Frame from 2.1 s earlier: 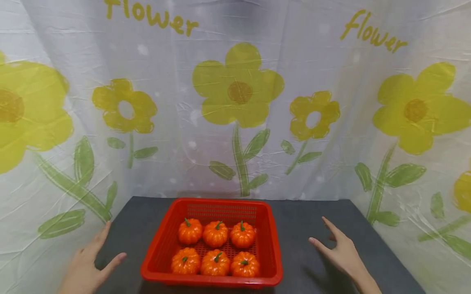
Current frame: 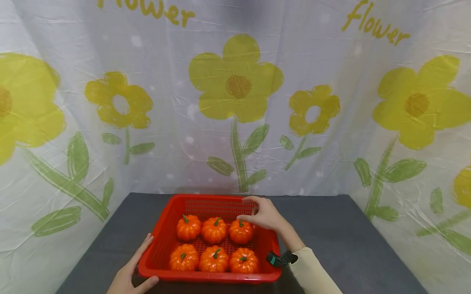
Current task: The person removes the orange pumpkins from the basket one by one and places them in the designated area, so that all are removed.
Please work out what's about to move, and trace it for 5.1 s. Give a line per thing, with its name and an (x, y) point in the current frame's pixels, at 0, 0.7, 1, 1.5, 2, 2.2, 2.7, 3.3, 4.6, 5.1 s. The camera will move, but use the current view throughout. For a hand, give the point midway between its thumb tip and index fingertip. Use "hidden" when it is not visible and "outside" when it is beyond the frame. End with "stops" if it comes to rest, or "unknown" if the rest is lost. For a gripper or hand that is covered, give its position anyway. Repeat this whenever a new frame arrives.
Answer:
small orange pumpkin: (241, 232) (238, 231) (238, 231) (236, 228) (235, 219) (236, 215) (241, 209) (252, 207) (324, 222) (340, 228)
right hand: (235, 209) (235, 228) (240, 236) (236, 227) (232, 218) (234, 214) (240, 208) (252, 205) (322, 222) (338, 227)

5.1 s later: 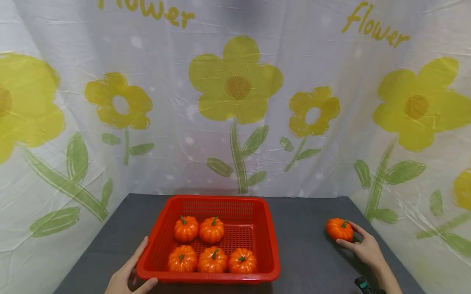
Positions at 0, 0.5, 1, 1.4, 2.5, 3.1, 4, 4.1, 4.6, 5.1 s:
right hand: (337, 229) (341, 229) (338, 228) (339, 229) (331, 208) (301, 191) (249, 173) (243, 173) (219, 184) (208, 206)

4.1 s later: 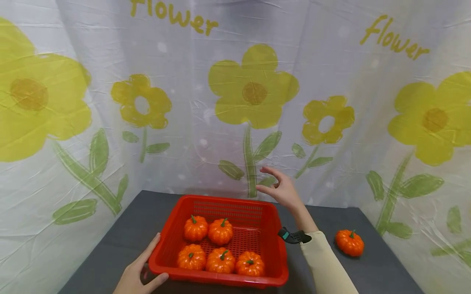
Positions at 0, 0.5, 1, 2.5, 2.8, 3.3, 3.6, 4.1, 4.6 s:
small orange pumpkin: (220, 232) (220, 232) (220, 232) (220, 230) (219, 228) (217, 222) (217, 218) (223, 206) (233, 197)
right hand: (254, 176) (230, 186) (218, 207) (218, 229) (217, 226) (214, 220) (214, 214) (220, 204) (230, 195)

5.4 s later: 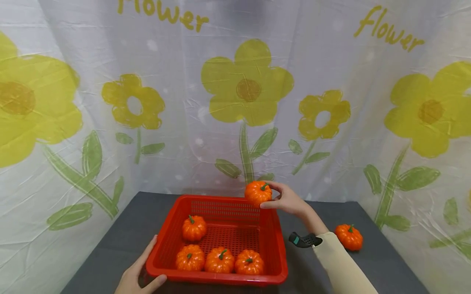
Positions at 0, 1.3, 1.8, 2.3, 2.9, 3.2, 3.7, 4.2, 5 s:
small orange pumpkin: (258, 194) (301, 208) (304, 221) (305, 227) stops
right hand: (256, 193) (300, 207) (302, 220) (303, 226) (302, 227) (303, 226) (302, 227) (304, 228) (306, 214)

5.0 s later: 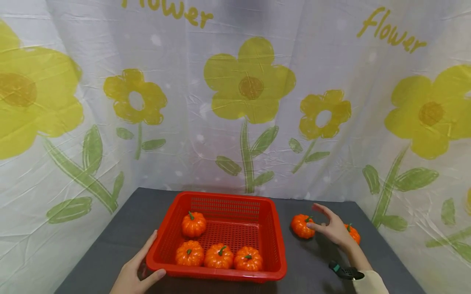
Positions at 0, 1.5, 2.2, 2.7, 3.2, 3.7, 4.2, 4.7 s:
small orange pumpkin: (194, 225) (194, 225) (194, 225) (194, 225) (193, 225) (194, 225) (193, 219) (190, 213)
right hand: (305, 213) (220, 185) (194, 207) (195, 220) (194, 224) (195, 223) (193, 217) (191, 210)

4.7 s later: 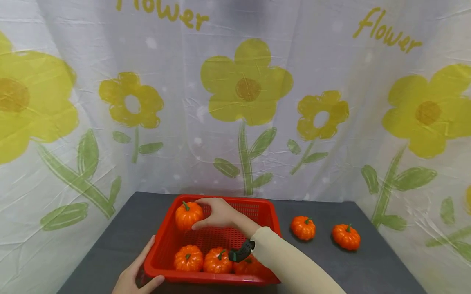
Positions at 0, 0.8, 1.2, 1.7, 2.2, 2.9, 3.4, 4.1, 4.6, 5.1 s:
small orange pumpkin: (188, 216) (235, 196) (266, 199) (288, 211) (296, 229) (296, 243) (301, 248) (300, 248) (300, 251) (298, 252)
right hand: (189, 214) (235, 196) (265, 199) (287, 212) (294, 230) (296, 243) (300, 248) stops

